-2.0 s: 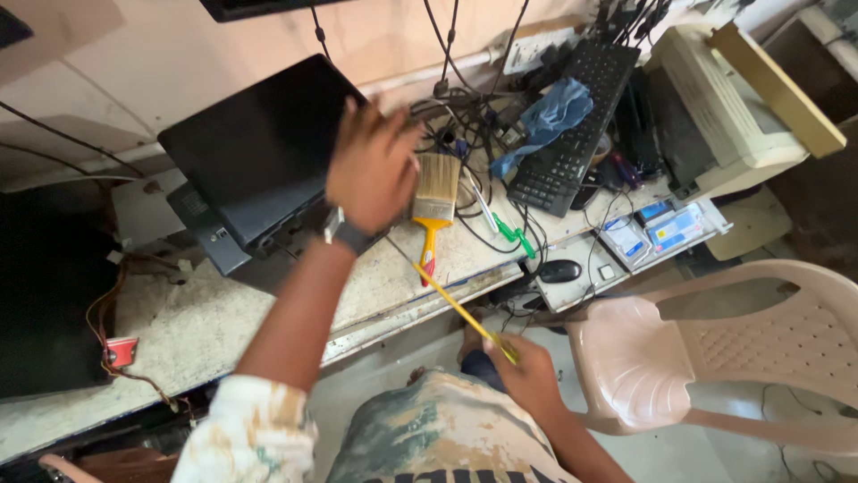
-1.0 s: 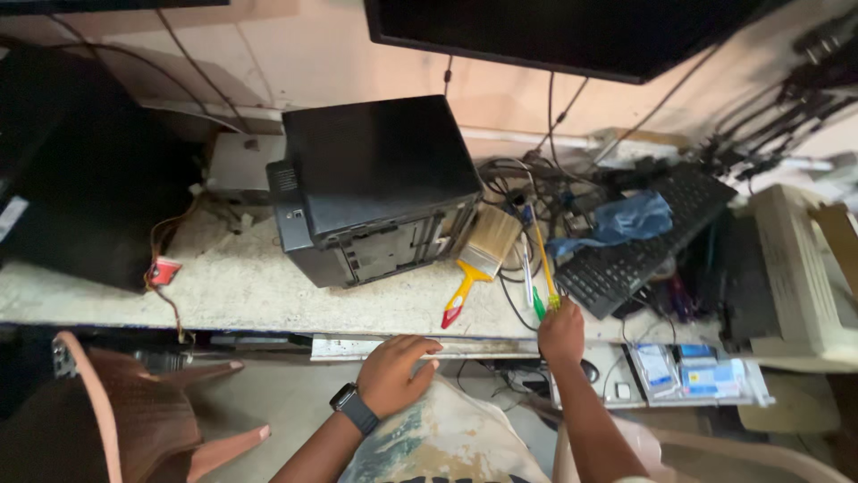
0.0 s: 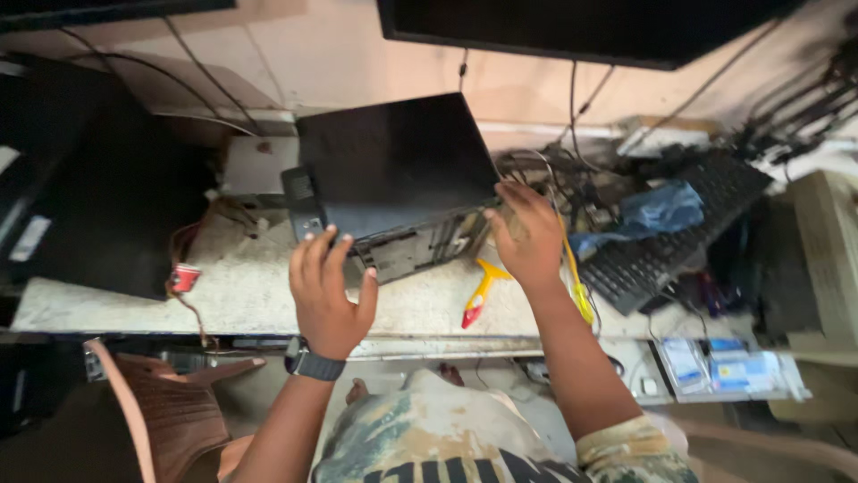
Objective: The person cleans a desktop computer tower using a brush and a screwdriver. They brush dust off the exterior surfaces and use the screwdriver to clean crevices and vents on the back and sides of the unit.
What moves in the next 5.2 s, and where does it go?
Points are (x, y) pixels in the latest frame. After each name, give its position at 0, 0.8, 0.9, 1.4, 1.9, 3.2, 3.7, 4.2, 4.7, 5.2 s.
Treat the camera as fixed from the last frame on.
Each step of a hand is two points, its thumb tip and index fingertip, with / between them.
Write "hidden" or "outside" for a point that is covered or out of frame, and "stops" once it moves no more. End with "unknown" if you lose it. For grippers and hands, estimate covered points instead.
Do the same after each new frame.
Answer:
paintbrush with yellow and red handle: (488, 272) (530, 288) (461, 300) (423, 311) (478, 291) (429, 303) (406, 320) (409, 319) (496, 311) (549, 252)
left hand: (368, 272)/(347, 240) (370, 281)/(346, 242) (367, 285)/(342, 240) (357, 300)/(352, 241) (356, 302)/(353, 244) (344, 307)/(325, 239) (331, 311)/(326, 235) (341, 306)/(333, 241) (349, 302)/(336, 245) (443, 344)/(435, 315)
right hand: (491, 218)/(505, 192) (501, 324)/(519, 317) (461, 350)/(477, 332) (452, 353)/(468, 326) (478, 332)/(496, 322) (447, 345)/(456, 337) (429, 361)/(438, 335) (429, 357)/(436, 332) (506, 352)/(521, 334) (549, 281)/(563, 266)

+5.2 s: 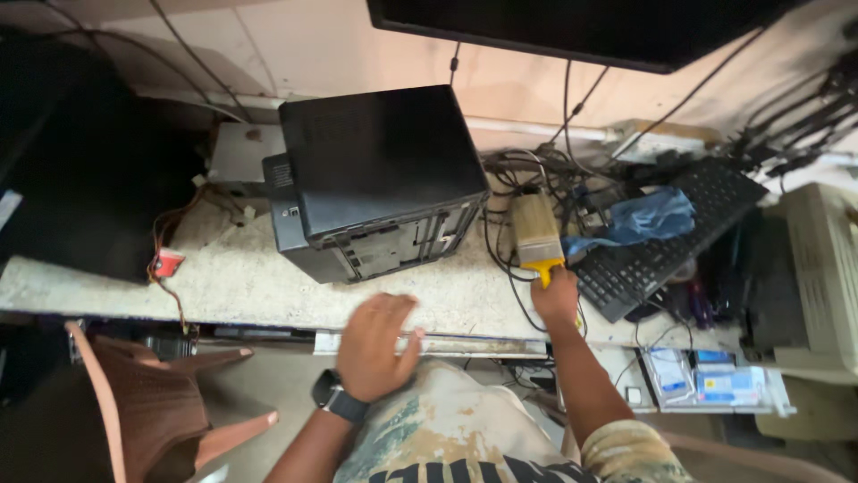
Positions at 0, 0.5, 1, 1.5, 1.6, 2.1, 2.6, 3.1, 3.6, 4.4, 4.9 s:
black computer tower unit: (378, 181) (378, 181) (378, 181) (378, 181) (378, 181) (377, 166) (389, 156) (392, 153) (392, 155) (395, 151) (401, 159)
paintbrush with yellow and red handle: (539, 248) (552, 253) (552, 253) (552, 253) (552, 253) (540, 224) (554, 237) (468, 280) (461, 304) (555, 211) (563, 228)
left hand: (415, 332)/(409, 302) (396, 378)/(386, 352) (443, 329)/(455, 324) (462, 353)/(463, 341) (447, 338)/(452, 321) (359, 246)/(334, 208) (355, 236)/(345, 199) (360, 246)/(345, 206) (323, 276)/(304, 226) (298, 305)/(284, 279) (286, 177)/(268, 124)
right hand: (538, 277)/(554, 264) (416, 391)/(401, 362) (424, 387)/(411, 375) (417, 372)/(406, 344) (434, 326)/(428, 299) (524, 231)/(567, 217) (549, 266)/(561, 263) (451, 337)/(472, 321) (453, 357)/(474, 342) (554, 261)/(569, 250) (466, 160)/(528, 142)

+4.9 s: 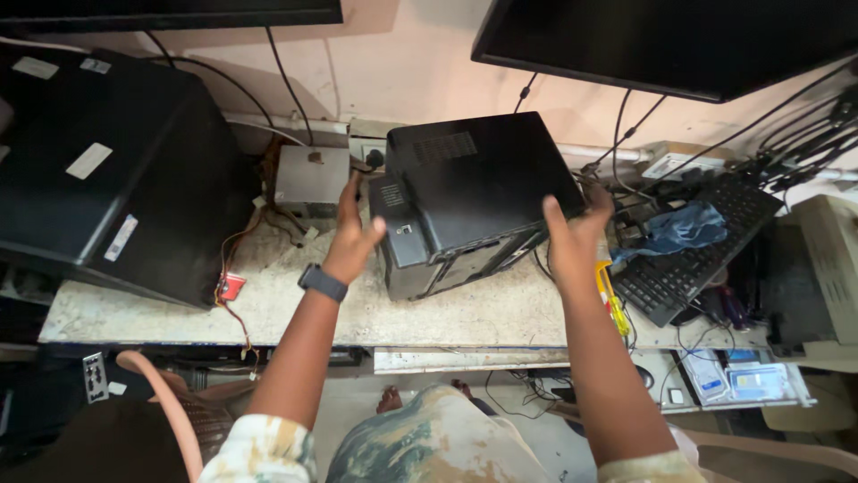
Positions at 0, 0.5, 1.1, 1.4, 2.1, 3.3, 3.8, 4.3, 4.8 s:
black computer tower unit: (472, 201) (476, 207) (475, 225) (437, 237) (429, 250) (464, 253) (457, 256) (452, 262) (500, 252)
left hand: (383, 222)/(353, 173) (407, 247)/(379, 220) (440, 330)/(369, 254) (393, 343)/(320, 258) (361, 345)/(318, 227) (547, 295)/(574, 204) (550, 293)/(572, 208) (549, 299)/(568, 209) (472, 287)/(451, 243)
right hand: (547, 202)/(596, 185) (549, 193)/(578, 175) (574, 200)/(573, 193) (536, 226)/(540, 214) (540, 256)/(530, 243) (546, 298)/(520, 304) (541, 308)/(504, 322) (523, 344)/(526, 344) (595, 296)/(590, 297)

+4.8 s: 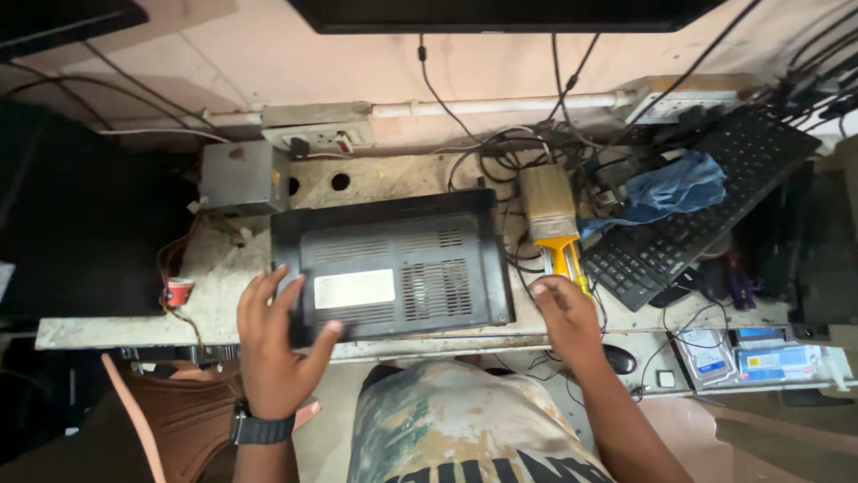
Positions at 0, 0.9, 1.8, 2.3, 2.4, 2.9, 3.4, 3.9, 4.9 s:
black computer tower unit: (391, 266) (384, 282) (387, 273) (387, 273) (387, 273) (393, 277) (392, 277) (395, 278) (383, 283)
long yellow screwdriver: (578, 268) (578, 268) (578, 268) (578, 268) (578, 268) (583, 283) (646, 260) (723, 304) (634, 393)
left hand: (336, 325)/(298, 281) (310, 377)/(272, 273) (259, 327)/(243, 288) (331, 308)/(299, 274) (336, 301)/(294, 258) (331, 293)/(290, 257) (321, 292)/(287, 260) (319, 291)/(289, 259) (224, 336)/(228, 307)
right hand: (536, 292)/(533, 291) (455, 340)/(491, 296) (500, 346)/(530, 330) (576, 335)/(592, 329) (585, 330)/(600, 324) (588, 302)/(600, 303) (681, 290)/(698, 280) (811, 293)/(795, 269) outside

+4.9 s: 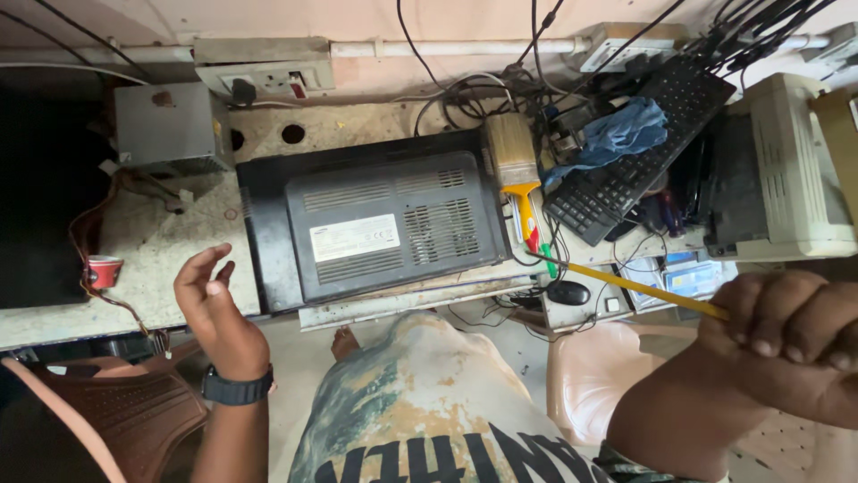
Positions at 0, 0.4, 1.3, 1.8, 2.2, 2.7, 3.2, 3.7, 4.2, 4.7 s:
black computer tower unit: (375, 217) (375, 217) (374, 224) (371, 225) (358, 226) (345, 225) (342, 230) stops
long yellow screwdriver: (637, 287) (644, 306) (632, 292) (628, 283) (645, 251) (677, 210) (695, 206) (707, 213) (635, 238) (584, 230)
left hand: (213, 283)/(208, 254) (237, 291)/(226, 266) (243, 287)/(231, 262) (270, 258)/(253, 233) (268, 244)/(242, 219) (238, 239)/(222, 221) (229, 240)/(218, 224) (229, 241)/(222, 223) stops
right hand: outside/(827, 353) outside/(755, 333) outside/(742, 320) (822, 326)/(729, 312) (818, 289)/(727, 291) (729, 244)/(681, 262) (706, 228)/(649, 245) (729, 243)/(633, 242) (645, 231)/(620, 242) (617, 218)/(601, 231)

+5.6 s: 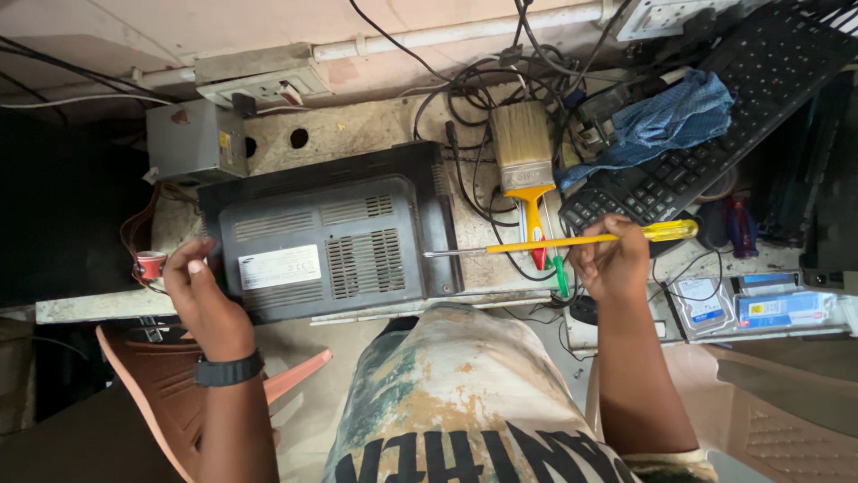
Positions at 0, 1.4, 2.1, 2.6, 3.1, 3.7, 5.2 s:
long yellow screwdriver: (570, 241) (510, 339) (420, 432) (430, 437) (427, 440) (425, 446) (435, 454)
left hand: (195, 265)/(199, 244) (117, 181)/(156, 167) (391, 375)/(401, 353) (396, 386)/(400, 363) (394, 387)/(397, 363) (392, 395)/(396, 369) (388, 399)/(393, 371)
right hand: (617, 221)/(596, 235) (562, 423)/(527, 397) outside/(429, 462) outside/(438, 461) outside/(435, 465) outside/(435, 472) outside

